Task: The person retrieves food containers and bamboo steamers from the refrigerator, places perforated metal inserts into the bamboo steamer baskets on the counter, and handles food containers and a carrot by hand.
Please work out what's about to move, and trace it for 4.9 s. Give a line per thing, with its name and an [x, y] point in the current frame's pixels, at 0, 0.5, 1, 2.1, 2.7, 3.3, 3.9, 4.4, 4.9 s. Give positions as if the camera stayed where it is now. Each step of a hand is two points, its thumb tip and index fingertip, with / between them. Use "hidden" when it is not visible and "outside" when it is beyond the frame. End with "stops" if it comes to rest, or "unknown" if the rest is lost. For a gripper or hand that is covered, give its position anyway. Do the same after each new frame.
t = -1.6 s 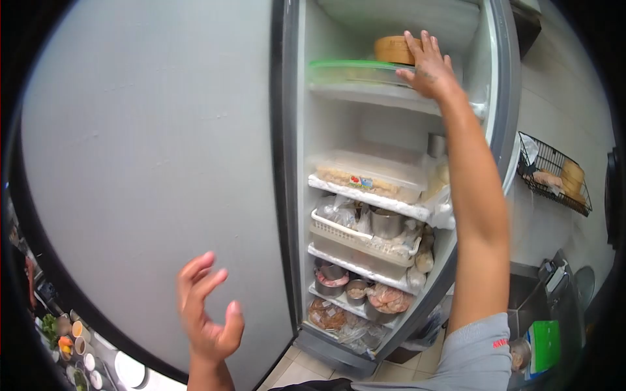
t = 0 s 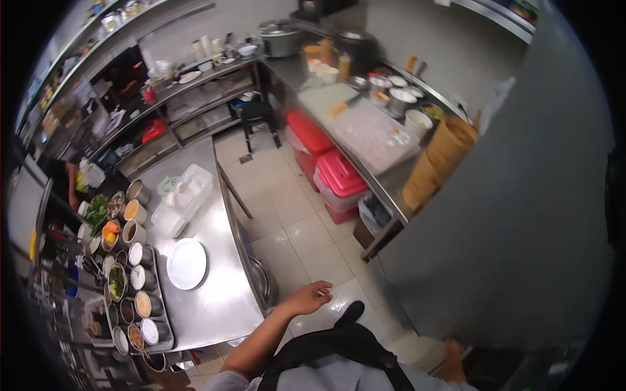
bamboo steamer basket: [454, 137] [459, 134] [458, 131] [324, 88] [318, 88] [323, 83] [331, 83] stops
bamboo steamer basket: [442, 156] hidden hidden [447, 147] [440, 99] [314, 111] [318, 107] stops
bamboo steamer basket: hidden hidden hidden [430, 146] [430, 146] [430, 146] [437, 149] [439, 138] [387, 104]
left hand: [329, 296]/[331, 285] [449, 166]/[460, 137] [452, 140]/[456, 136] [326, 96]/[326, 87] [314, 96]/[317, 91] [318, 93]/[321, 88] [329, 89]/[334, 83] [347, 108]/[347, 100] [346, 104]/[348, 99]
right hand: [450, 337]/[452, 334] [433, 321]/[435, 322] [408, 315]/[412, 317] [427, 151]/[439, 140] [418, 109]/[426, 105] [323, 100]/[324, 93] [423, 148]/[435, 139] [424, 131]/[432, 128] [376, 97]/[382, 92]

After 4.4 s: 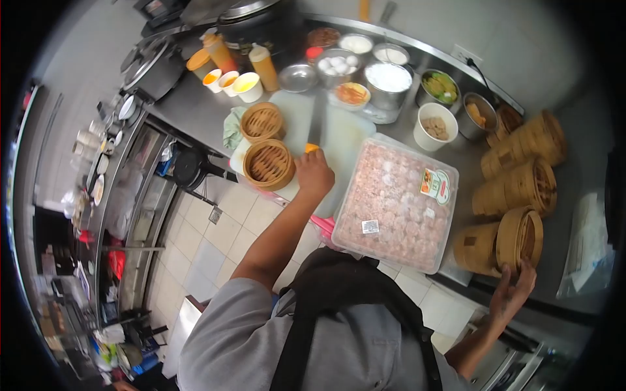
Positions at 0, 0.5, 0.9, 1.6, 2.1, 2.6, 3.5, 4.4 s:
bamboo steamer basket: [269, 164] [269, 164] [269, 164] [269, 164] [269, 164] [269, 164] [249, 163] [248, 158]
bamboo steamer basket: [519, 239] [427, 183] [311, 161] [311, 152] [312, 149] [294, 143] [302, 144] [302, 144]
knife with orange handle: [313, 143] [329, 141] [327, 119] stops
left hand: [325, 165]/[317, 149] [321, 158]/[317, 143] [260, 147]/[261, 133] [255, 128]/[255, 123] [259, 133]/[262, 127] [234, 117]/[236, 111] [161, 144]/[160, 138] [212, 38]/[217, 40]
right hand: [510, 264]/[522, 256] [429, 223]/[438, 206] [307, 175]/[312, 161] [296, 167]/[298, 155] [303, 168]/[300, 153] [247, 154]/[250, 142] [189, 140]/[189, 130] [176, 123]/[179, 116]

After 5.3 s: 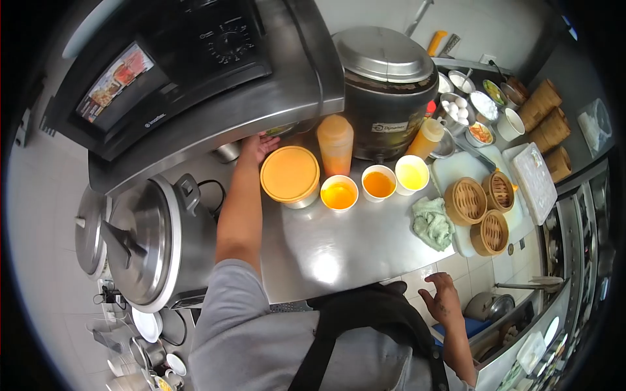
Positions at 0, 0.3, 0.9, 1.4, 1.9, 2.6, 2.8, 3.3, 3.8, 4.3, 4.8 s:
metal bowl of chopped vegetables: [278, 130] [279, 130] [282, 129] [281, 129] [253, 141] [246, 160] [246, 168] [264, 179] [266, 186] stops
round container with orange lid: [291, 176] [291, 176] [291, 176] [291, 176] [291, 176] [294, 177] [297, 181] [298, 219] stops
left hand: [259, 122]/[265, 129] [255, 120]/[261, 128] [261, 129]/[260, 132] [261, 125]/[266, 132] [233, 159]/[240, 159] [228, 197]/[234, 192] [229, 204]/[235, 199] [247, 215]/[249, 221] [287, 120]/[280, 107] [291, 121]/[285, 112] [290, 123]/[284, 116]
right hand: [422, 290]/[429, 278] [421, 293]/[427, 280] [416, 293]/[421, 281] [420, 296]/[425, 284] [413, 290]/[418, 278] [300, 220]/[285, 196] [301, 217]/[291, 202] [321, 263]/[315, 253] [408, 277]/[413, 269] [415, 274]/[420, 267] [407, 268]/[412, 259]

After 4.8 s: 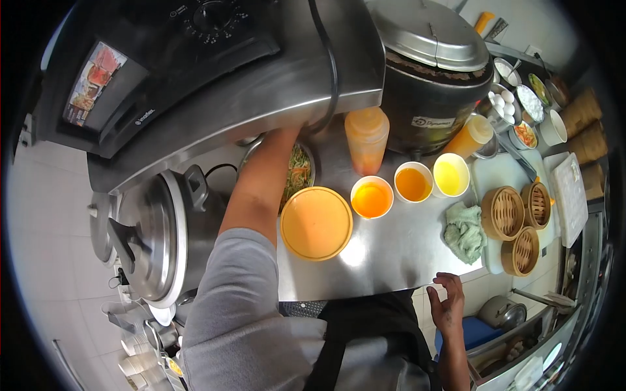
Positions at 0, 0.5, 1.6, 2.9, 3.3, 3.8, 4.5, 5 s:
stack of perforated metal inserts: hidden hidden hidden [236, 207] [221, 221] [248, 215] [265, 281] [467, 297]
perforated metal insert: hidden hidden hidden [261, 184] [250, 205] [282, 122] hidden hidden
left hand: [315, 104]/[308, 95] [303, 105]/[296, 99] [288, 101]/[282, 101] [234, 216]/[241, 207] [220, 223]/[221, 214] [238, 225]/[237, 210] [252, 293]/[247, 270] [454, 303]/[463, 278]
right hand: [432, 288]/[438, 280] [432, 288]/[438, 281] [431, 285]/[436, 277] [266, 184]/[266, 171] [254, 196]/[257, 183] [280, 134]/[283, 133] [268, 151]/[277, 135] [483, 311]/[478, 302]

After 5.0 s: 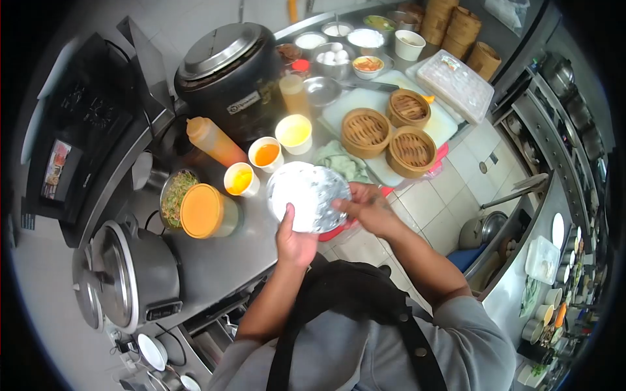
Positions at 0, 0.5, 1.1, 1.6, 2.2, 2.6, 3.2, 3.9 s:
stack of perforated metal inserts: [306, 196] [390, 205] [374, 166] [334, 164] [369, 155] [373, 158] [348, 167] [339, 164]
perforated metal insert: hidden [431, 173] [411, 149] stops
perforated metal insert: hidden hidden hidden [378, 123] [359, 125] stops
perforated metal insert: hidden hidden hidden hidden [358, 147] [380, 125] [407, 107] [409, 106]
left hand: [287, 203]/[299, 186] [383, 205]/[379, 190] [374, 166]/[364, 150] [335, 164]/[328, 152] [368, 156]/[359, 140] [370, 159]/[362, 144] [345, 170]/[337, 155] [335, 164]/[331, 148]
right hand: [333, 201]/[329, 198] [461, 178]/[452, 177] [411, 153]/[412, 143] [392, 117]/[392, 117] [378, 127]/[374, 129] [400, 105]/[400, 107] [416, 117]/[418, 112] [400, 131]/[387, 121]

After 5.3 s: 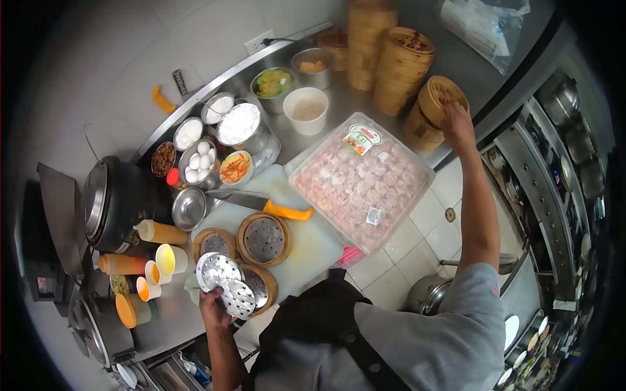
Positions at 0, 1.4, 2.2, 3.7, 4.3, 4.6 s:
bamboo steamer basket: [443, 101] [365, 182] stops
bamboo steamer basket: [427, 125] [427, 125] [427, 125] [361, 163] [363, 173] [363, 173]
stack of perforated metal inserts: [225, 283] [366, 220] [337, 228] [320, 232] [345, 241] [348, 244]
perforated metal insert: hidden hidden hidden hidden [329, 218] [357, 148]
left hand: [220, 289]/[214, 267] [360, 222]/[350, 196] [332, 237]/[324, 211] [313, 243]/[303, 218] [331, 245]/[325, 220] [335, 245]/[334, 224]
right hand: [441, 121]/[441, 106] [365, 182]/[357, 179] [351, 156]/[348, 150] [388, 190]/[381, 177] [340, 197]/[339, 195] [376, 134]/[375, 131]

